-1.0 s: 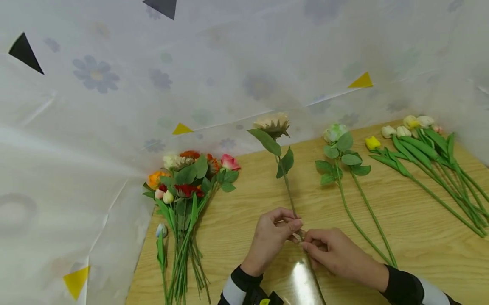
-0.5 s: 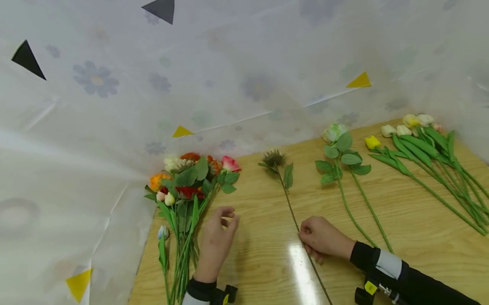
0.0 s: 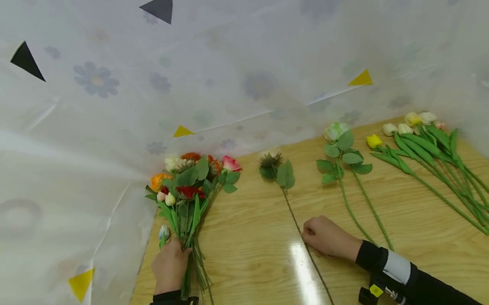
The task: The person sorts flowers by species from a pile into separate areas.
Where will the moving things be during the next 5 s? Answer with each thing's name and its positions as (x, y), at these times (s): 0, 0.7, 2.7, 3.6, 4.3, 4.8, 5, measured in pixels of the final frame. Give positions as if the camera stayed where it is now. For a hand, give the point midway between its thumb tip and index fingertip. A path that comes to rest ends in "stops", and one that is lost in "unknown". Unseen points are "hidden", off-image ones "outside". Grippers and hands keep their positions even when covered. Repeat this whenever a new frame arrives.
white tulip: hidden (205, 144) (393, 134) stops
pink rose: (231, 164) (231, 164) (225, 140) (300, 95) (307, 139) (291, 151) (292, 151)
left hand: (191, 253) (212, 220) (193, 232) (319, 223) (244, 219) (193, 230) (188, 247)
right hand: (309, 238) (320, 248) (445, 207) (335, 253) (371, 251) stops

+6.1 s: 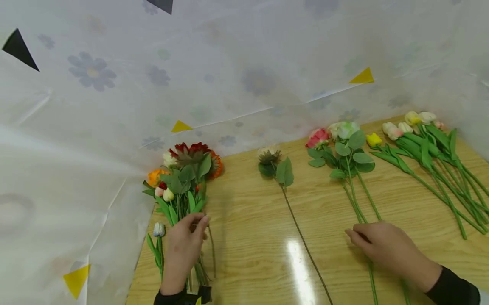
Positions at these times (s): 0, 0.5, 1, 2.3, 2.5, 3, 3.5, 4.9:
dark red sunflower: (189, 155) (268, 151) (285, 133) (267, 158) stops
orange sunflower: (215, 165) (215, 165) (215, 165) (213, 161) (211, 121) (239, 120) (253, 139) (254, 153)
yellow-red tulip: (203, 187) (203, 187) (203, 187) (203, 187) (203, 187) (203, 187) (203, 187) (201, 168)
left hand: (214, 219) (303, 225) (252, 220) (202, 223) (229, 216) (281, 217) (269, 212) (198, 228)
right hand: (354, 242) (311, 263) (313, 210) (318, 228) (304, 237) (292, 253) (303, 248) (319, 246)

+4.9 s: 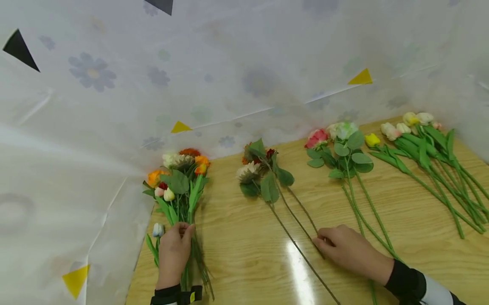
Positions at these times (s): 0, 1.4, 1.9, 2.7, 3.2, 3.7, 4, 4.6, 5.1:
yellow-red tulip: (201, 169) hidden (417, 121) stops
orange sunflower: (189, 152) (189, 152) (189, 152) (191, 150) (137, 142) (147, 132) (141, 111) (282, 90) (266, 108)
cream sunflower: (183, 161) (183, 161) (183, 161) (177, 156) (158, 164) (197, 167) (225, 173) stops
left hand: (197, 227) (192, 230) (192, 243) (190, 223) (193, 221) (190, 218) (205, 217) (314, 234) (294, 226)

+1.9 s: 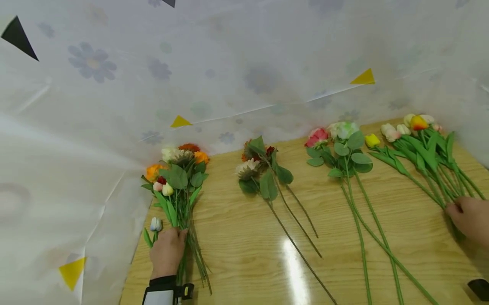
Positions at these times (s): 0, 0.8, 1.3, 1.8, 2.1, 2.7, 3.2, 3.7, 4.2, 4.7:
orange sunflower: (189, 148) (191, 146) (137, 136) (148, 126) (142, 104) (284, 87) (267, 106) (268, 141) (282, 139) (291, 136)
cream sunflower: (182, 156) (177, 152) (157, 158) (197, 163) (225, 170) (225, 170) (225, 170) (225, 170) (223, 170) (166, 126)
left hand: (190, 239) (188, 219) (192, 217) (188, 214) (204, 212) (312, 232) (292, 224) (195, 222) (192, 226) (211, 211)
right hand: (458, 208) (453, 207) (441, 206) (432, 209) (394, 212) (306, 228) (302, 217) (314, 219) (317, 221) (312, 217)

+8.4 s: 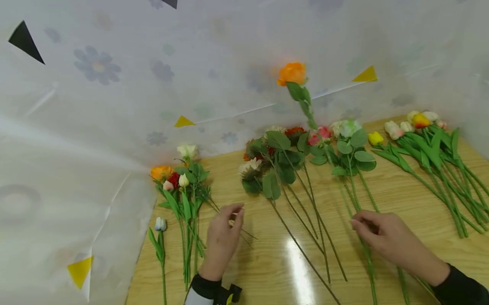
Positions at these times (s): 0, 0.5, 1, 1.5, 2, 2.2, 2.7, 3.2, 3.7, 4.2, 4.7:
orange rose: (292, 75) (330, 119) stops
red carnation: (174, 180) (174, 180) (175, 178) (175, 139) (194, 131) (244, 126) (264, 133) (266, 125) (289, 112) (314, 124) (311, 124)
orange carnation: (202, 164) (202, 164) (202, 164) (202, 164) (202, 164) (202, 164) (202, 164) (202, 164) (202, 164) (211, 160) (208, 124)
white rose: (186, 152) (186, 152) (186, 152) (157, 123) (176, 170) stops
left hand: (247, 209) (213, 218) (219, 213) (196, 207) (245, 206) (288, 211) (291, 204) (240, 209) (227, 222) (236, 223) (249, 215)
right hand: (353, 229) (391, 239) (392, 242) (391, 239) (352, 230) (313, 241) (310, 226) (305, 210) (328, 202) (353, 208) unknown

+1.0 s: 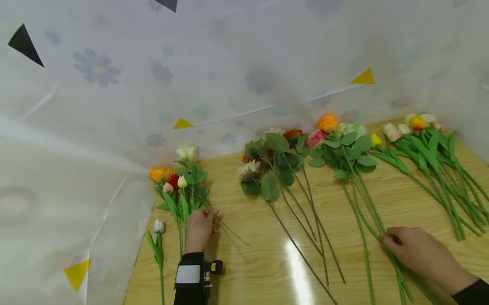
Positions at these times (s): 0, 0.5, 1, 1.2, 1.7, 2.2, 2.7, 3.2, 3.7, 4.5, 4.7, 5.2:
red carnation: (173, 180) (174, 141) (192, 134) (242, 129) (262, 136) (264, 127) (287, 114) (312, 127) stops
orange carnation: (200, 167) (200, 167) (200, 167) (200, 167) (200, 167) (200, 167) (200, 167) (208, 162) (205, 127) (293, 102) (332, 85) (326, 120)
white rose: (186, 153) (156, 125) (174, 172) stops
left hand: (218, 215) (195, 209) (243, 208) (286, 213) (290, 206) (239, 211) (226, 224) (235, 225) (247, 217) (302, 231) (264, 221) (187, 233)
right hand: (390, 244) (389, 241) (350, 232) (312, 243) (309, 229) (304, 212) (326, 204) (352, 210) unknown

